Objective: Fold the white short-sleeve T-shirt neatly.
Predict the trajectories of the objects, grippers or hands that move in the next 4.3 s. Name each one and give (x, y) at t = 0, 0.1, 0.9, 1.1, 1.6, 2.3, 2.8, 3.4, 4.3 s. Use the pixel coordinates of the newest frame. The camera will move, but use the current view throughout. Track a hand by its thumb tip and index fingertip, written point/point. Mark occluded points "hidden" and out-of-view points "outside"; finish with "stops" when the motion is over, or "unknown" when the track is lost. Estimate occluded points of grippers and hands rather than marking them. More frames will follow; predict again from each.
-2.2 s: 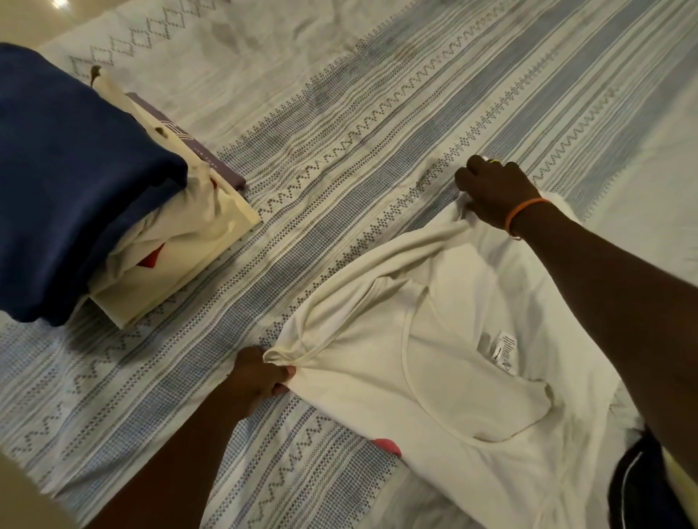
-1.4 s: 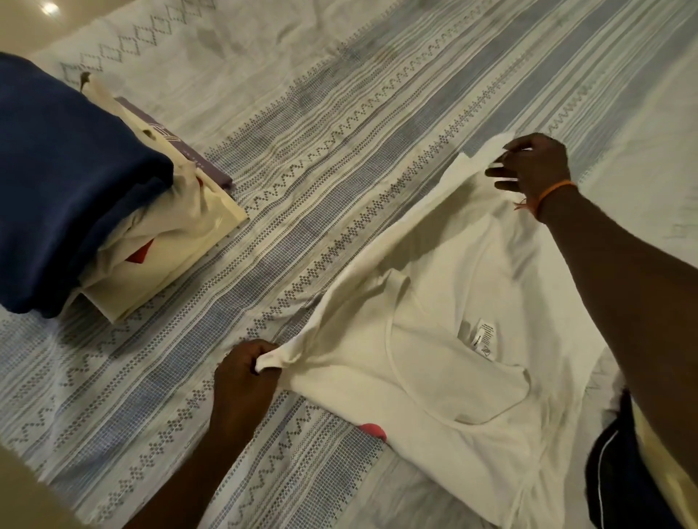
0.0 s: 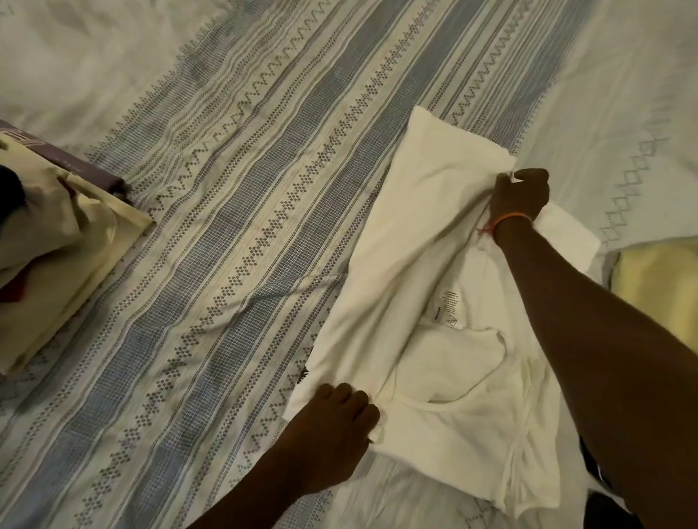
white T-shirt with mountain print: (436, 311) (436, 308) (443, 320) (447, 318) (450, 313) (450, 324) (431, 306) (429, 297) (426, 286)
left hand: (363, 443)/(365, 426) (367, 443)/(365, 428) (343, 478)/(355, 457) (360, 465)/(366, 451) (416, 434)/(420, 410) (436, 397)/(425, 411) (390, 404)/(375, 391) (397, 452)/(367, 417) (425, 409)/(460, 297)
right hand: (508, 179)/(508, 181) (487, 195)/(490, 206) (401, 399)/(403, 411) (426, 409)/(428, 416) (507, 456)/(559, 483) (424, 433)/(439, 408) (395, 431)/(395, 424) (451, 459)/(460, 462) (546, 178)/(549, 184)

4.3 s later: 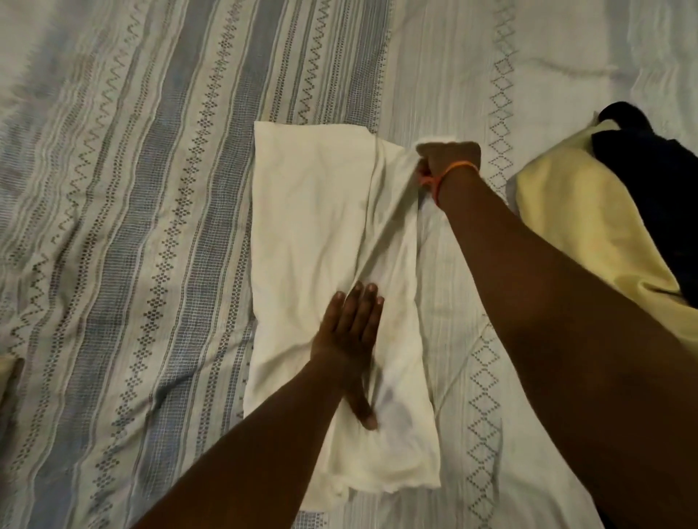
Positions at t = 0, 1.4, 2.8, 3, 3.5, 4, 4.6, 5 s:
white T-shirt with mountain print: (338, 294) (341, 289) (339, 363) (341, 383) (340, 397) (339, 389) (344, 388) (346, 396)
left hand: (384, 417)/(376, 291) (377, 425)/(365, 297) (223, 365)/(260, 359) (215, 413)/(242, 409) (247, 509)/(228, 495) (287, 296)/(288, 273) (281, 314)/(272, 285) (178, 391)/(160, 373)
right hand: (406, 141)/(413, 145) (451, 108)/(440, 138) (436, 382)/(426, 369) (448, 445)/(448, 431) (437, 496)/(447, 482) (386, 297)/(392, 278) (409, 325)/(423, 314) (485, 366)/(505, 362)

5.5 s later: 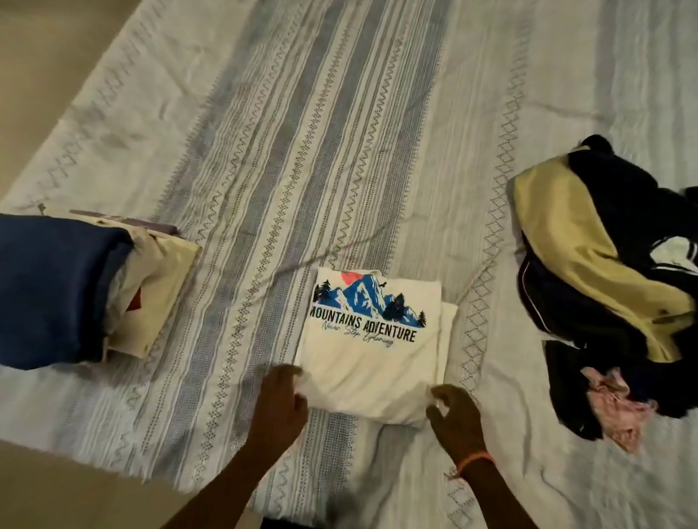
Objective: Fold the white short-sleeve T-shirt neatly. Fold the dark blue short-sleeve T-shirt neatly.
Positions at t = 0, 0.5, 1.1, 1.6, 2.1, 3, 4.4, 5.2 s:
white T-shirt with mountain print: (371, 344) (372, 340) (226, 385) (68, 310) (207, 360) (48, 309) outside hidden
left hand: (300, 397)/(303, 377) (342, 297)/(337, 299) (165, 318)/(171, 295) (84, 281)/(99, 247) (183, 359)/(187, 346) (73, 256)/(73, 260) (128, 298)/(119, 259) (680, 375)/(646, 355)
right hand: (424, 407)/(427, 393) (420, 316)/(425, 320) (353, 348)/(364, 334) (304, 338)/(278, 325) (285, 388)/(297, 385) (220, 326)/(235, 325) (323, 375)/(319, 371) outside

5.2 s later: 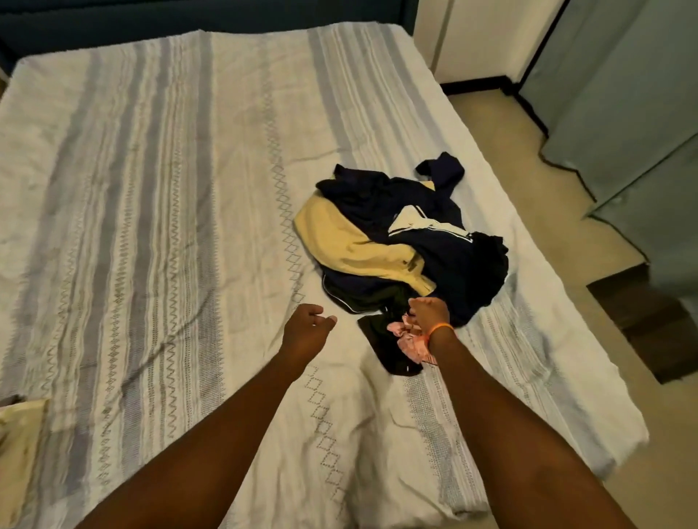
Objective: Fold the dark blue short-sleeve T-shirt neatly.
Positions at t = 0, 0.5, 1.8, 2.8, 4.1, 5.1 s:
dark blue T-shirt with white text panel: (425, 240) (431, 240) (334, 327) (238, 393) (228, 379) (241, 276)
left hand: (334, 316)/(323, 313) (384, 282)/(375, 278) (292, 222)/(302, 184) (54, 239)/(34, 197) outside (47, 295)/(74, 299)
right hand: (409, 303)/(411, 308) (465, 257)/(486, 262) (283, 192)/(272, 154) (187, 152)/(179, 131) (353, 191)/(347, 199) (118, 142)/(110, 88)

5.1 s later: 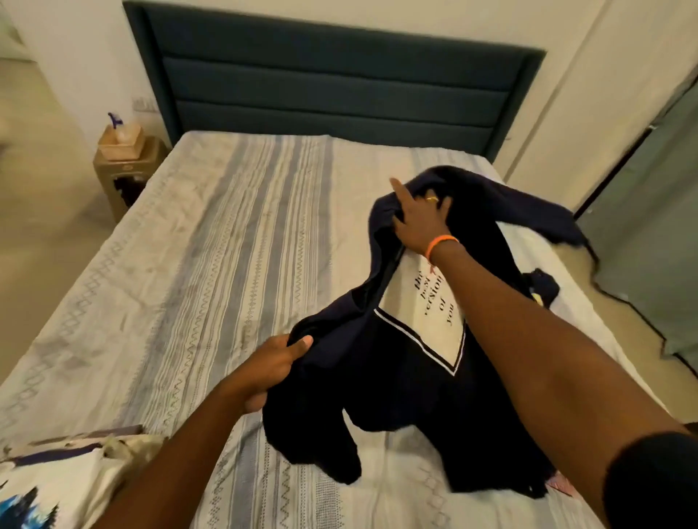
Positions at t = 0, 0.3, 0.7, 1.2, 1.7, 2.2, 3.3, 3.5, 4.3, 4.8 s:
dark blue T-shirt with white text panel: (431, 354) (370, 360) (366, 368) (369, 374) (373, 399) (374, 434) (361, 467) (365, 471) (354, 493) (353, 501)
left hand: (305, 341)/(315, 348) (239, 416)/(240, 425) (269, 485)/(248, 498) (262, 484)/(235, 499) (262, 479)/(234, 486) (251, 499)/(252, 481) (236, 504)/(226, 496) (244, 520)/(232, 511) outside/(225, 493) (227, 511)/(231, 503)
right hand: (377, 227)/(383, 189) (313, 355)/(321, 323) (420, 441)/(451, 444) (455, 442)/(454, 458) (459, 460)/(463, 481) (479, 517)/outside outside outside outside outside

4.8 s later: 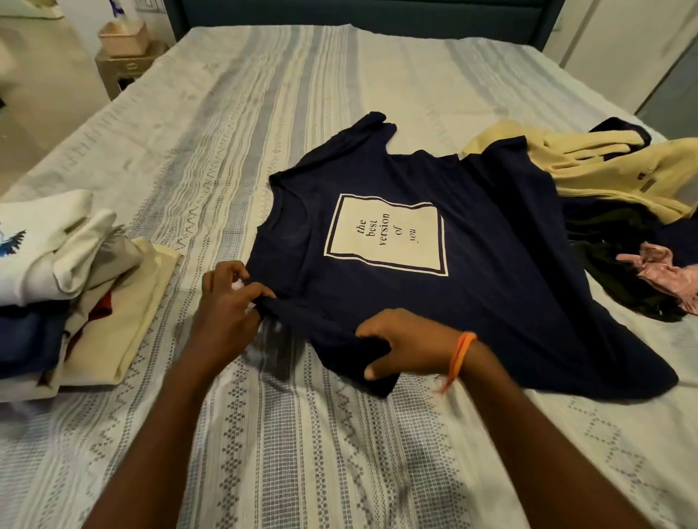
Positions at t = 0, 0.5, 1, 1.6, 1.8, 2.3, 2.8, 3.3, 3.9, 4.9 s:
left hand: (262, 307)/(267, 298) (259, 289)/(246, 297) (248, 290)/(245, 302) (247, 299)/(245, 299) (241, 295)/(245, 308) (289, 303)/(260, 326) (258, 292)/(251, 315) (263, 254)/(250, 265) (261, 269)/(248, 263) (334, 245)/(330, 243)
right hand: (367, 367)/(371, 350) (355, 286)/(381, 310) (363, 268)/(365, 270) (367, 334)/(384, 324) (362, 327)/(375, 325) (376, 307)/(397, 319) (389, 306)/(394, 312) (386, 320)/(397, 314) (390, 321)/(405, 311) (392, 260)/(398, 254)

